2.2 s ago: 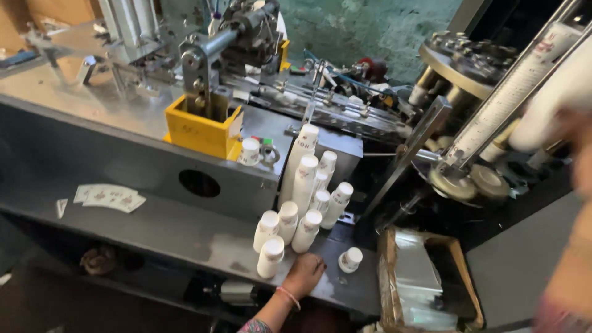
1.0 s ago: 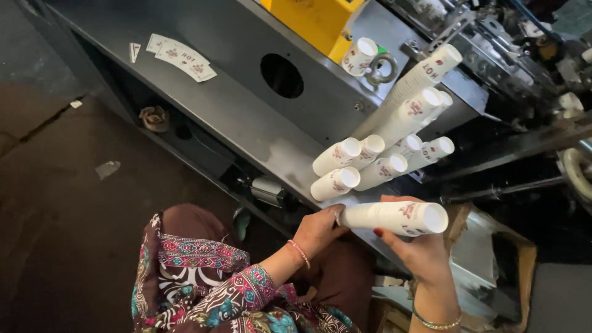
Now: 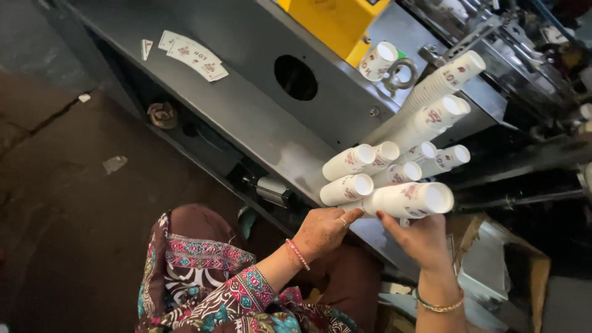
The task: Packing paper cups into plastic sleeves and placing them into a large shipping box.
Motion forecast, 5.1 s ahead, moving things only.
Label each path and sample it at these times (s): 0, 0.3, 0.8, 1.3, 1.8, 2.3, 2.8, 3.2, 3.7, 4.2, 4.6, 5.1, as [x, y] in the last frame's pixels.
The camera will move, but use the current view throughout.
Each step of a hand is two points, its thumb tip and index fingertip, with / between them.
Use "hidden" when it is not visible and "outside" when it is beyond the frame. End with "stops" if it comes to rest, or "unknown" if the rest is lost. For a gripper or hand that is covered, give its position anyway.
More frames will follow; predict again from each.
stack of white paper cups: [398, 201] [385, 167] stops
stack of white paper cups: hidden [475, 214] [373, 215] [382, 215] [373, 217] [384, 203] [405, 189] stops
stack of white paper cups: [444, 159] [444, 159] [444, 159] [444, 159] [444, 159] [431, 141] [414, 216] [372, 196] [375, 200] [358, 195] [357, 188] [357, 188]
short stack of paper cups: hidden hidden hidden hidden hidden hidden hidden hidden hidden [471, 202] [405, 193] [420, 200]
left hand: [346, 222]/[360, 211] [335, 217]/[346, 206] [338, 226]/[347, 214] [351, 233]/[370, 222] [357, 236]/[376, 225] [363, 218]/[350, 216] [356, 210]/[348, 210] [333, 213]/[330, 212] [353, 213]/[347, 221] [337, 208]/[330, 223] [326, 219]/[319, 229] [355, 247]/[347, 256]
right hand: [383, 215]/[393, 194] [436, 219]/[455, 200] [365, 230]/[368, 213] [393, 236]/[400, 200] [403, 224]/[418, 201] [436, 138]/[455, 129] [412, 225]/[428, 206] [366, 206]/[384, 183] [370, 212]/[387, 188] [428, 205]/[452, 191] [400, 204]/[416, 192] [452, 243]/[458, 238]

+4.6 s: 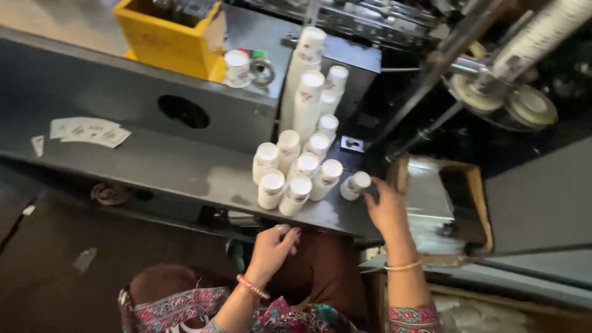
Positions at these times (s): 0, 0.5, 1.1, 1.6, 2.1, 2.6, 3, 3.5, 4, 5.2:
stack of white paper cups: [325, 179] [325, 179] [325, 179] [325, 179] [325, 179] [328, 212] [326, 203] [326, 203] [326, 203] [349, 278]
short stack of paper cups: [354, 185] [368, 186] stops
clear plastic sleeve: hidden hidden [445, 239] [438, 260] [331, 242] [337, 292] [346, 275] [339, 277] [359, 243] [350, 260]
left hand: [298, 230]/[295, 242] [331, 250]/[328, 260] [438, 234]/[441, 229] [429, 223]/[425, 226] [332, 231]/[328, 237] [333, 271]/[323, 272] [338, 265]/[349, 245] [331, 256]/[329, 260] [327, 230]/[330, 230] [348, 272]/[353, 245]
right hand: [365, 194]/[376, 178] [428, 215]/[432, 209] [462, 248]/[465, 242] [468, 276]/[459, 269] [357, 242]/[353, 238] [338, 214]/[346, 200] [345, 262]/[335, 250] [342, 258]/[346, 257] [352, 205]/[351, 206] [369, 220]/[372, 216]

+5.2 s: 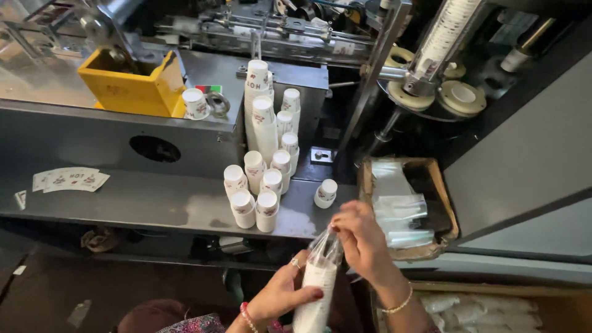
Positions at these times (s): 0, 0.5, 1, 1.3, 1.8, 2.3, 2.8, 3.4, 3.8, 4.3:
clear plastic sleeve: hidden hidden hidden hidden hidden [412, 231] [374, 252] [324, 278] [319, 284] [312, 296]
left hand: [320, 290]/[323, 263] [306, 266]/[310, 266] [305, 268]/[309, 271] [310, 273]/[313, 276] [355, 252]/[358, 256] [405, 247]/[403, 238] [402, 255]/[401, 245] [303, 257]/[310, 252] [291, 260]/[298, 267] [300, 267]/[292, 274]
right hand: [331, 235]/[332, 231] [402, 289]/[407, 282] [390, 214]/[391, 207] [411, 198]/[410, 196] [395, 222]/[398, 213] [417, 240]/[415, 233] unknown

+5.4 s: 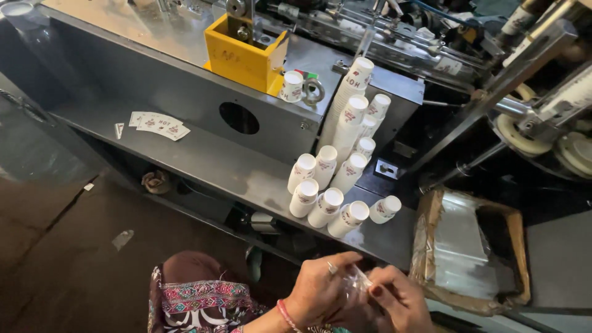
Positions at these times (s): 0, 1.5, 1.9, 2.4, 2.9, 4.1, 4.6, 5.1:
stack of white paper cups: [349, 218] [366, 294] [385, 323] outside hidden hidden hidden hidden
stack of white paper cups: [349, 173] [349, 173] [349, 173] [349, 173] [349, 173] [359, 192] [353, 227] [353, 227]
clear plastic sleeve: [353, 291] [362, 286] [384, 313] outside hidden hidden hidden hidden
clear plastic sleeve: hidden hidden hidden [363, 316] [349, 300] [354, 324] [360, 318] [361, 311]
left hand: [345, 268]/[356, 257] [349, 243]/[352, 239] [385, 314]/[387, 286] [372, 291]/[372, 291] [346, 249]/[347, 249] [354, 293]/[343, 295] [353, 302]/[365, 298] [349, 271]/[354, 270]
right hand: [374, 285]/[374, 285] [372, 253]/[370, 252] [409, 268]/[411, 265] outside [357, 307]/[356, 301] [364, 192]/[376, 183] [370, 243]/[374, 230] [377, 290]/[373, 291]

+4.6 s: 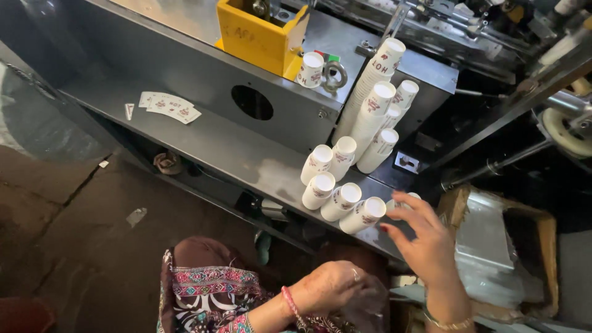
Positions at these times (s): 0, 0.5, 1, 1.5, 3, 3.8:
stack of white paper cups: [362, 215] [362, 215] [362, 215] [362, 215] outside hidden
clear plastic sleeve: [368, 303] [369, 297] [373, 252] [376, 214] [449, 330] hidden
left hand: [361, 287]/[375, 283] [359, 257]/[365, 256] [374, 304]/[368, 303] [354, 210]/[355, 213] [370, 269]/[371, 267] [366, 258]/[367, 260]
right hand: [383, 228]/[389, 215] [387, 277]/[383, 277] [358, 250]/[361, 253] [376, 188]/[373, 190] [449, 321]/[456, 314] [544, 248]/[539, 238]

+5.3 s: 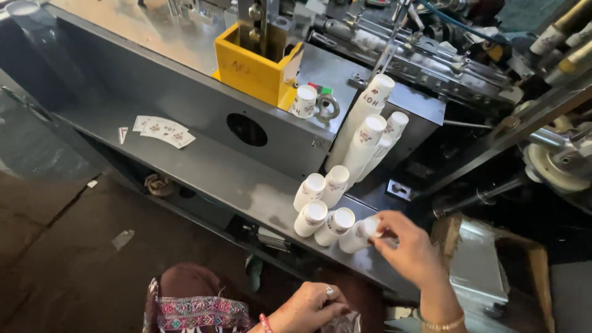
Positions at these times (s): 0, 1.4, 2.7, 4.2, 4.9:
stack of white paper cups: [361, 233] [352, 246] [366, 262] [361, 240] [361, 240]
clear plastic sleeve: [342, 324] outside [361, 331] outside [350, 310]
left hand: [344, 310]/[343, 308] [338, 325]/[341, 320] [373, 292]/[374, 291] [352, 307]/[358, 290] [348, 285]/[349, 291]
right hand: [373, 238]/[380, 226] [417, 231]/[426, 223] [382, 259]/[393, 255] [357, 316]/[355, 307] [380, 290]/[372, 293]

